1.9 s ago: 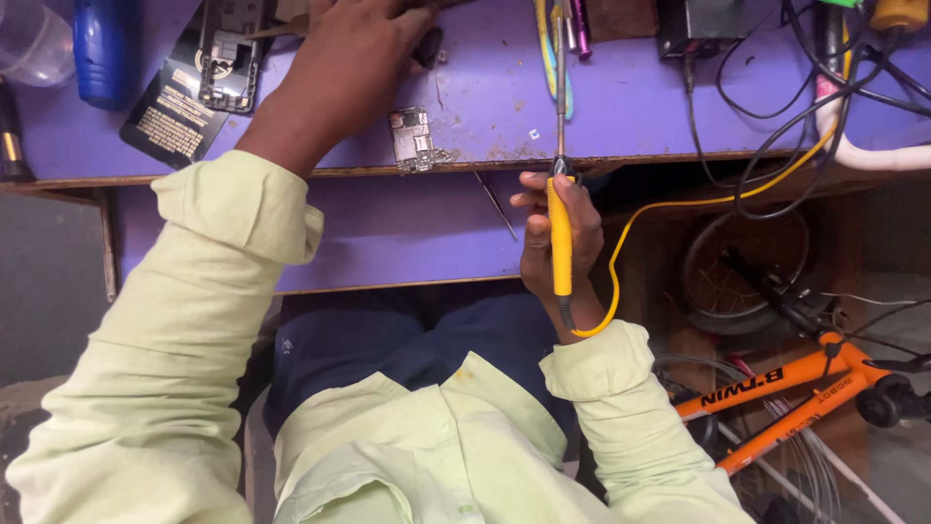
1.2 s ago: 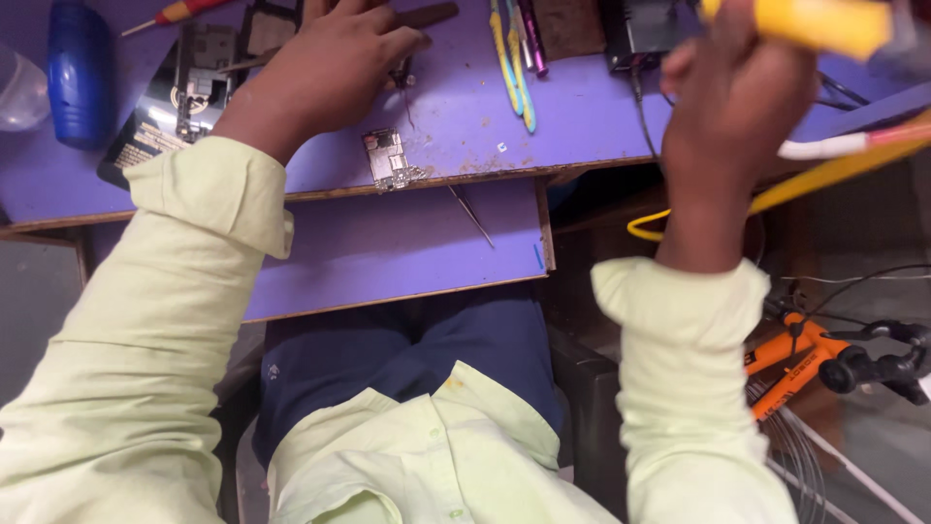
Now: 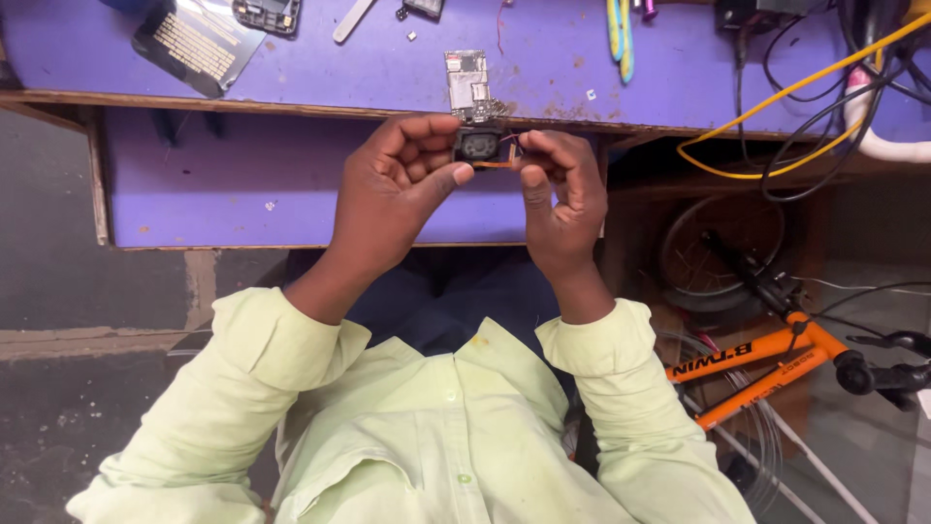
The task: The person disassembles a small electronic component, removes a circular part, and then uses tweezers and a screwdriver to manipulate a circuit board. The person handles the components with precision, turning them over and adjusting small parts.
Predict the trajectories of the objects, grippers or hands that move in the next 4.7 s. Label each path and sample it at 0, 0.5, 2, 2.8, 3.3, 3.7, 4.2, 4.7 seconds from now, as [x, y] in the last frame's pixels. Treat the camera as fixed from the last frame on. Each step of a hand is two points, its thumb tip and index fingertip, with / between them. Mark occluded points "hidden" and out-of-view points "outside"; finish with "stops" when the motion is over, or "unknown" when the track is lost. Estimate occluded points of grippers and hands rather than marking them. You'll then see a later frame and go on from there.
black square plastic housing: [479, 144] [488, 170] [477, 169] [473, 171] [473, 176] [482, 183] [489, 191] [481, 193]
small black oval speaker: [479, 144] [486, 164] [477, 162] [468, 163] [468, 168] [476, 174] [486, 183] [495, 190]
small orange flex strip: [493, 164] [488, 182] [529, 187] [535, 157] [530, 12] stops
left hand: [464, 170]/[453, 123] [474, 201]/[470, 140] [467, 197]/[461, 147] [465, 204]/[457, 148] [465, 211]/[459, 154] [474, 212]/[468, 158] [482, 217]/[480, 167] [483, 224]/[476, 171]
right hand: [525, 175]/[536, 137] [505, 191]/[529, 152] [557, 203]/[587, 158] [557, 174]/[575, 160] [578, 105]/[605, 94] [508, 191]/[528, 161] [511, 188]/[525, 177] [516, 193]/[531, 187]

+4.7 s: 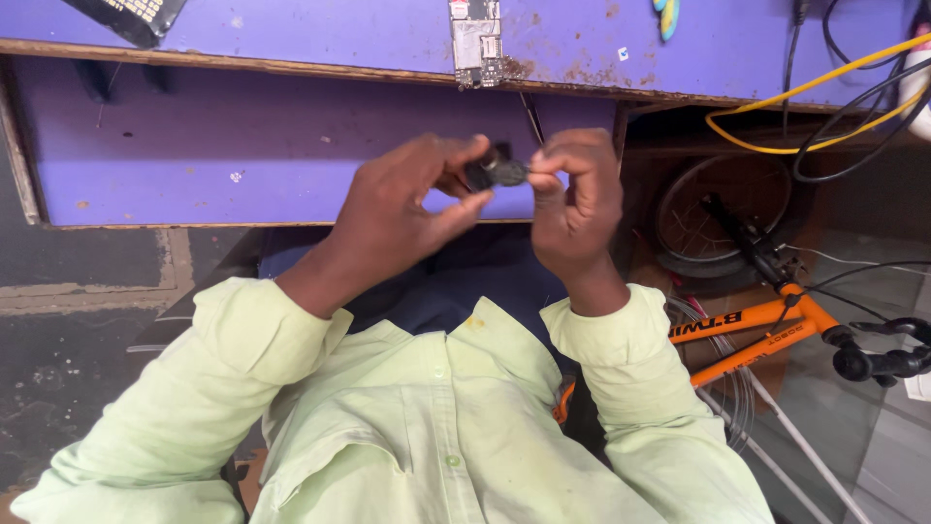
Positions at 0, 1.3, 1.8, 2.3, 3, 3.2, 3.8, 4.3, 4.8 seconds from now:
black square plastic housing: [483, 169] [490, 162] [486, 167] [484, 158] [458, 145] [434, 133] [389, 129] [392, 120] [466, 81]
small black oval speaker: [509, 173] [547, 145] [582, 17] outside outside stops
small shiny pinkish disc: hidden [489, 154] [487, 159] [483, 150] [458, 136] [434, 125] [388, 118] [396, 109] [466, 72]
curved silver tweezers: outside outside outside outside outside outside outside outside [626, 131]
thin straight metal tool: [532, 119] [532, 119] [532, 119] [529, 122] [534, 129] [512, 114] [537, 140] stops
left hand: [483, 204]/[480, 143] [484, 198]/[481, 130] [481, 201]/[482, 137] [481, 193]/[475, 125] [458, 180]/[450, 112] [439, 168]/[420, 94] [394, 162]/[371, 89] [396, 152]/[384, 72] [470, 125]/[454, 43]
right hand: [527, 173]/[542, 166] [582, 127]/[579, 130] outside [522, 126]/[539, 112] [530, 136]/[546, 128] [511, 127]/[524, 120] outside outside [622, 142]/[618, 118]

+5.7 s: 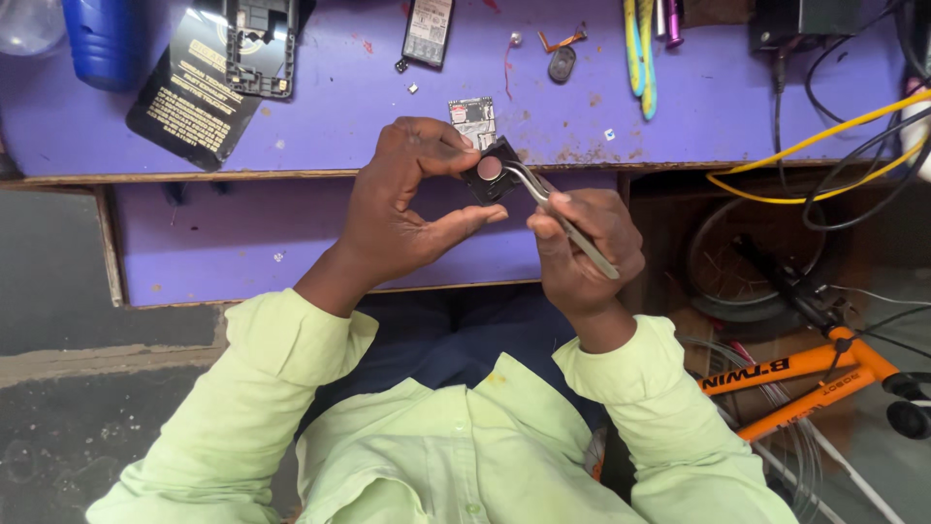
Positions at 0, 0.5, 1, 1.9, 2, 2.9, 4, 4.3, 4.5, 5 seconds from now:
curved silver tweezers: [561, 221] [561, 219] [563, 196] [554, 189] [554, 187] [562, 198] [552, 204] [571, 204] [567, 210] [566, 213]
right hand: [535, 223]/[558, 200] [555, 222]/[564, 203] [568, 194]/[563, 181] [577, 186]/[567, 178] [579, 192]/[569, 182] [570, 180]/[557, 170] [548, 198]/[538, 178] [570, 201]/[565, 177] [559, 208]/[560, 178] [550, 206]/[544, 180]

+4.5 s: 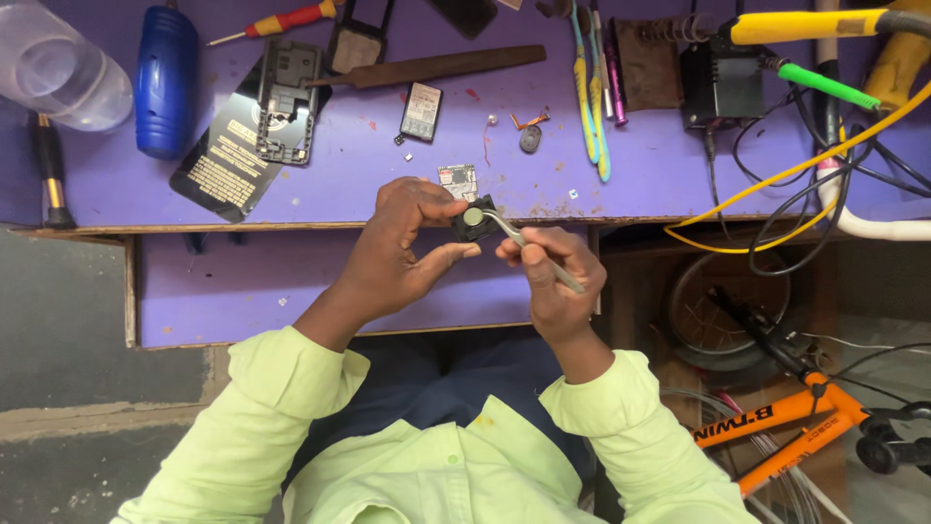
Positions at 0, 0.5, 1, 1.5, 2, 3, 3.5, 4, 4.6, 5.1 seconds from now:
black square plastic housing: [476, 220] [479, 224] [486, 233] [477, 227] [474, 227] [467, 222] [468, 221] [466, 216] [439, 201] [401, 165]
small shiny pinkish disc: [473, 217] [476, 221] [479, 231] [469, 230] [465, 235] [459, 228] [456, 232] [454, 230] [507, 192] [526, 192]
curved silver tweezers: [534, 250] [533, 252] [533, 269] [527, 271] [525, 276] [520, 273] [513, 281] [512, 285] [566, 253] [575, 248]
left hand: [473, 256]/[460, 208] [474, 261]/[467, 214] [480, 268]/[472, 222] [472, 270]/[460, 223] [467, 277]/[457, 229] [463, 271]/[448, 222] [466, 268]/[449, 222] [465, 263]/[446, 217] [453, 243]/[432, 194] [431, 190]/[411, 151]
right hand: [532, 254]/[533, 231] [524, 252]/[520, 232] [517, 263]/[524, 247] [510, 267]/[519, 245] [507, 275]/[518, 256] [502, 272]/[508, 252] [493, 278]/[502, 262] [490, 280]/[500, 266] [549, 243]/[550, 229] [560, 241]/[562, 228]

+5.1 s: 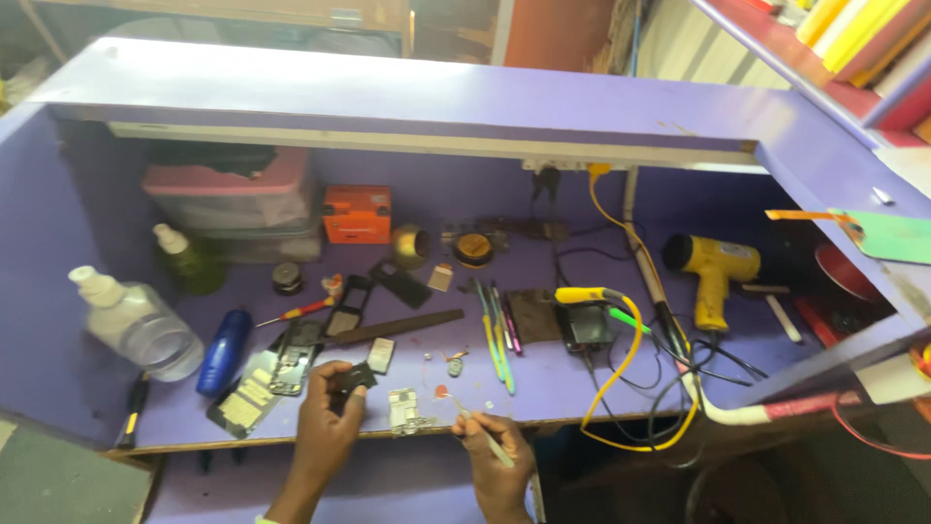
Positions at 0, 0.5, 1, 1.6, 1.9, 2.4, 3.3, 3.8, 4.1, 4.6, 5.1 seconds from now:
black square plastic housing: [354, 380] [362, 384] [366, 391] [369, 399] [355, 382] stops
small shiny pinkish disc: [441, 392] [450, 387] [451, 391] [460, 396] [455, 393] [432, 410] [428, 385] [415, 388] hidden hidden hidden
curved silver tweezers: [484, 434] [490, 429] [496, 433] [508, 438] [505, 436] [476, 444] [456, 409] [491, 409] [488, 401] [474, 387] hidden
yellow and blue toothbrush: [487, 335] [487, 335] [487, 335] [487, 335] [487, 335] [487, 335] [487, 335] [487, 335] [487, 335] [487, 335] [463, 323]
blue and yellow toothbrush: [500, 346] [500, 346] [500, 346] [500, 346] [500, 346] [500, 346] [500, 346] [500, 346] [500, 346] [500, 346] [479, 324]
left hand: [361, 391]/[349, 366] [373, 371]/[365, 369] [375, 377]/[367, 372] [379, 387]/[372, 385] [380, 389]/[370, 373] [425, 420]/[426, 391] [433, 399]/[430, 370] [411, 394]/[408, 385] [383, 391]/[382, 377] [368, 384]/[368, 377] [365, 388]/[364, 380]
right hand: [471, 428]/[473, 418] [477, 423]/[477, 413] [480, 428]/[480, 416] [494, 427]/[492, 421] [492, 420]/[488, 416] [474, 433]/[468, 427] [471, 406]/[466, 404] [486, 397]/[482, 396] [483, 400]/[484, 382] [470, 391]/[478, 382] [423, 376]/[449, 349]

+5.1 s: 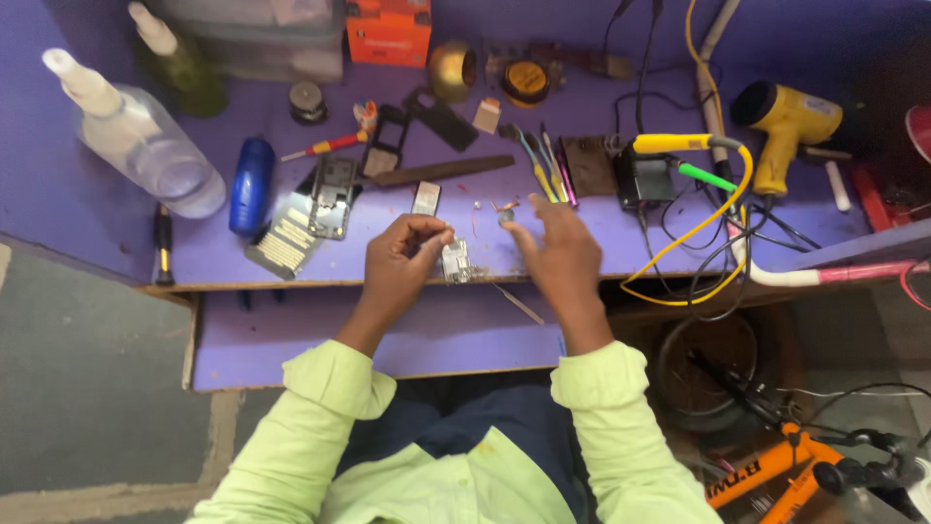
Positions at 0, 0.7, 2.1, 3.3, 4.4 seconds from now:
small black oval speaker: [506, 215] [529, 218] [497, 256] [492, 260] [489, 256]
left hand: [447, 237]/[444, 229] [438, 235]/[433, 236] [479, 267]/[476, 252] [483, 267]/[486, 252] [479, 263]/[476, 251]
right hand: [507, 229]/[533, 202] [516, 217]/[517, 199] [494, 264]/[493, 240] [494, 271]/[493, 242] [489, 264]/[512, 234]

